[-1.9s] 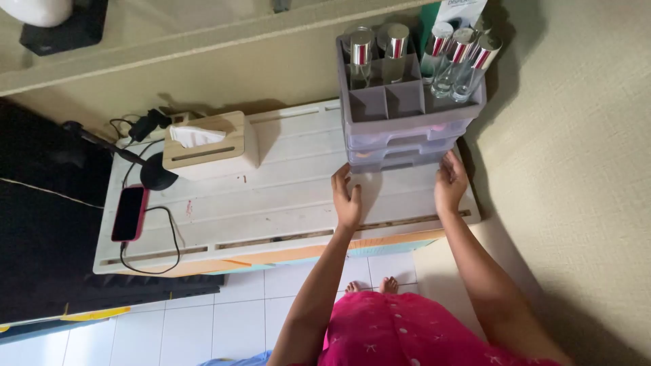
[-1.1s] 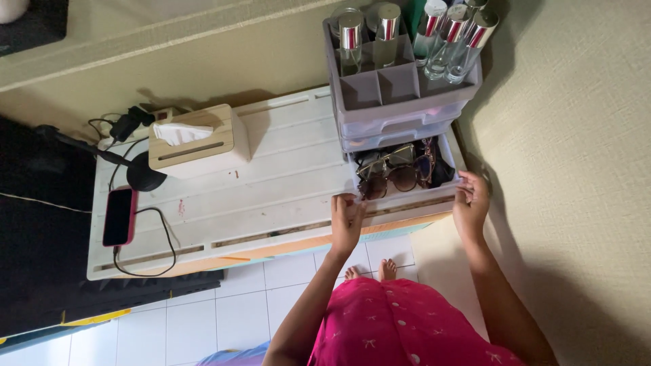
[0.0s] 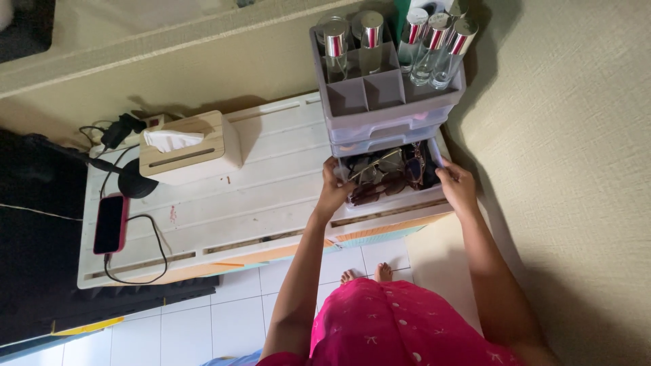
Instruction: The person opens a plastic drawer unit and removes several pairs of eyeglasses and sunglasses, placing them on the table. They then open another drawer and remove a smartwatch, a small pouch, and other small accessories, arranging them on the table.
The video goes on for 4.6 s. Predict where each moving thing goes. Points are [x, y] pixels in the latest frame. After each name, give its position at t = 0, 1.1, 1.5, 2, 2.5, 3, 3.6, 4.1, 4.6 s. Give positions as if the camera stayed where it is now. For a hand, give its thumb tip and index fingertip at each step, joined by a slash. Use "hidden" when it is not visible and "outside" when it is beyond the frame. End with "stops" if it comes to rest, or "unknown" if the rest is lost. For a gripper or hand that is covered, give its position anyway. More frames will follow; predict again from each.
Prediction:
clear-framed eyeglasses: [375, 167] [372, 168] [372, 174] [270, 191] [211, 191] [201, 193] [197, 189] stops
brown plastic-framed sunglasses: [378, 188] [378, 188] [378, 188] [378, 188] [378, 188] [378, 188] [373, 192] [330, 190] [214, 209]
left hand: [352, 182]/[339, 161] [356, 187]/[349, 173] [352, 181]/[353, 175] [241, 194]/[229, 191] [191, 199]/[175, 200] [219, 194]/[198, 192] [351, 203]/[343, 197] [309, 195]/[294, 181] [187, 220]/[178, 223]
right hand: [437, 169]/[439, 159] [400, 161]/[393, 152] [394, 168]/[394, 162] [290, 190]/[284, 181] [231, 191]/[229, 172] [283, 211]/[273, 204] [386, 193]/[386, 183] [351, 188]/[347, 176] [231, 201]/[229, 193]

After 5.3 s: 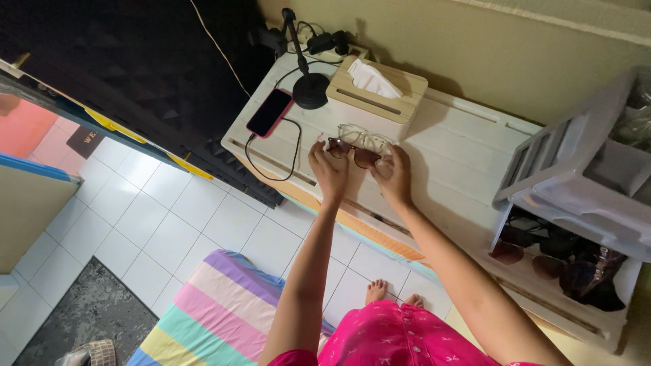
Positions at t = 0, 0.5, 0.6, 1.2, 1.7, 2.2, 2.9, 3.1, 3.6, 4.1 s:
brown plastic-framed sunglasses: [353, 154] [349, 148] [347, 148] [342, 146] [348, 147] [343, 148] stops
round brown metal-framed sunglasses: [528, 259] [528, 259] [528, 259] [528, 259] [528, 259] [528, 259] [537, 265] [500, 236] [362, 140] [353, 135]
left hand: [343, 154]/[323, 142] [353, 160]/[334, 143] [355, 159]/[332, 142] [359, 158]/[329, 142] [366, 160]/[334, 144] [417, 195]/[408, 174] [518, 251]/[504, 244] [476, 209]/[472, 212] [345, 155]/[330, 143] [367, 153]/[352, 133]
right hand: [369, 167]/[388, 144] [366, 154]/[378, 135] [368, 148]/[372, 133] [361, 144]/[364, 131] [378, 166]/[392, 143] [529, 260]/[526, 250] [548, 267]/[544, 262] [523, 251]/[526, 230] [376, 146]/[381, 137] [370, 152]/[375, 129]

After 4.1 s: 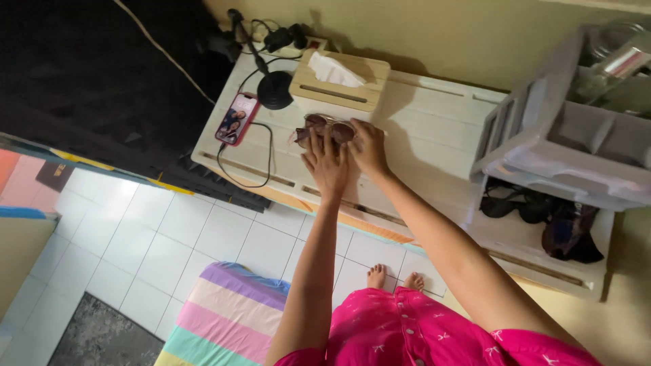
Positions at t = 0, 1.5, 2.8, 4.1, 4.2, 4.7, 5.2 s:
black sunglasses: [515, 208] [516, 212] [322, 154] [315, 156] stops
black-framed eyeglasses: [517, 191] [517, 191] [517, 191] [516, 195] [513, 204] [524, 215] [389, 166]
left hand: [346, 144]/[328, 127] [503, 215]/[501, 190] [317, 144]/[297, 136] [419, 196]/[417, 168] [466, 212]/[476, 196] [498, 215]/[498, 201] [362, 160]/[360, 158]
right hand: [349, 142]/[350, 119] [539, 222]/[544, 203] [339, 170]/[352, 155] [529, 216]/[553, 192] [532, 221]/[551, 201] [550, 233]/[557, 218] [419, 173]/[416, 159]

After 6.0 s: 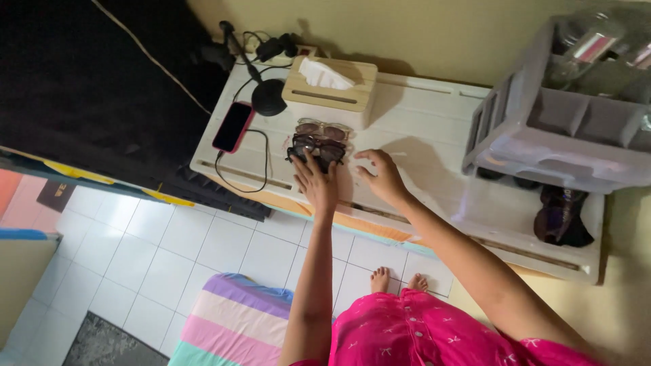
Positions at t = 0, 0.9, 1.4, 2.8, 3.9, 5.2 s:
round rose-gold eyeglasses: [553, 215] [553, 215] [552, 214] [316, 177] [310, 177] [306, 179]
gray-framed dark sunglasses: [507, 178] [507, 178] [507, 178] [507, 178] [507, 178] [504, 210]
left hand: [334, 163]/[305, 149] [512, 201]/[513, 175] [542, 221]/[543, 213] [314, 188]/[290, 188] [339, 182]/[316, 172] [499, 204]/[492, 179]
right hand: [357, 168]/[356, 155] [551, 223]/[590, 226] [558, 221]/[578, 220] [336, 187]/[335, 181] [519, 200]/[524, 194] [544, 223]/[551, 216]

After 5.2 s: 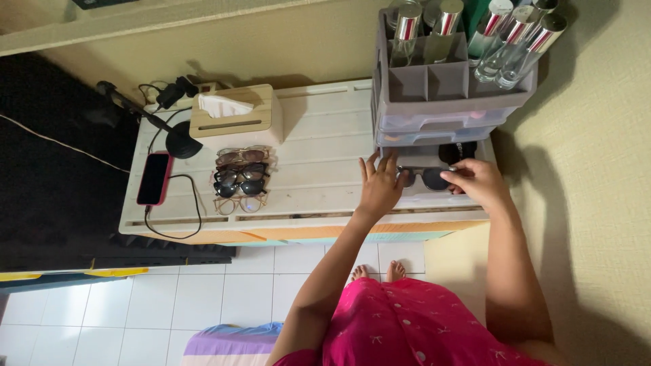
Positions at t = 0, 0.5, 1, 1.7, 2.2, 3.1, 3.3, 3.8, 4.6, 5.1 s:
gray-framed dark sunglasses: [420, 178] [354, 161] [245, 160] [239, 155] stops
narrow brown sunglasses: [450, 155] [450, 155] [450, 155] [450, 155] [448, 169] [436, 174] [406, 179] [257, 191] [228, 201] [237, 198]
left hand: [406, 174]/[395, 154] [323, 162]/[305, 145] [214, 164]/[204, 156] [241, 158]/[224, 149] [406, 179]/[415, 171] [410, 167]/[396, 155] [379, 169]/[375, 157] [222, 206]/[220, 199] [233, 208]/[215, 203] [355, 165]/[346, 147]
right hand: [444, 178]/[449, 171] [379, 156]/[379, 151] [264, 155]/[268, 145] [307, 172]/[299, 166] [451, 174]/[458, 164] [452, 180]/[447, 171] [421, 181]/[413, 169] [282, 188]/[280, 178] [271, 194]/[272, 188] [415, 160]/[418, 161]

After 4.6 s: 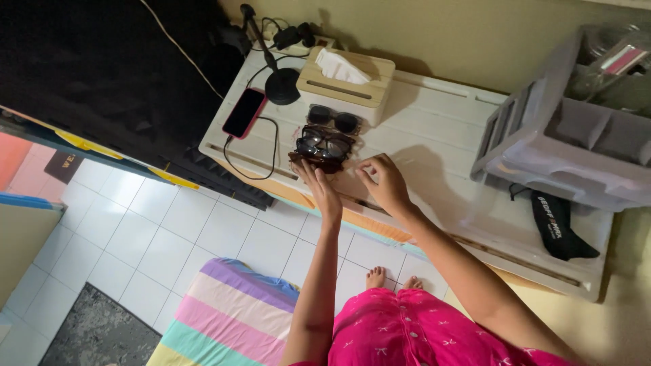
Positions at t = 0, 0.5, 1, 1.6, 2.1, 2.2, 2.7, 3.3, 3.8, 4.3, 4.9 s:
translucent plastic drawer: [537, 222] [537, 222] [537, 222] [537, 222] [537, 222] [537, 222] [537, 222] [537, 222] [543, 217] [537, 204] [539, 188]
black pouch with white lettering: [557, 227] [557, 227] [545, 214] [488, 188] [330, 142] [321, 141] [320, 150] [315, 146] stops
left hand: [318, 170]/[301, 158] [463, 179]/[465, 158] [524, 218]/[529, 202] [460, 170]/[454, 159] [305, 131]/[303, 130] [298, 131]/[292, 124] [298, 142]/[282, 129] [360, 143]/[347, 123] [490, 232]/[490, 189] [484, 211]/[483, 179] [495, 182]/[484, 155]
right hand: [359, 172]/[361, 166] [524, 199]/[529, 201] [547, 231]/[551, 224] [508, 201]/[513, 181] [353, 147]/[358, 132] [342, 144]/[347, 132] [340, 155]/[344, 137] [430, 171]/[429, 165] [591, 263]/[634, 247] [581, 248]/[623, 240] [589, 208]/[624, 209]

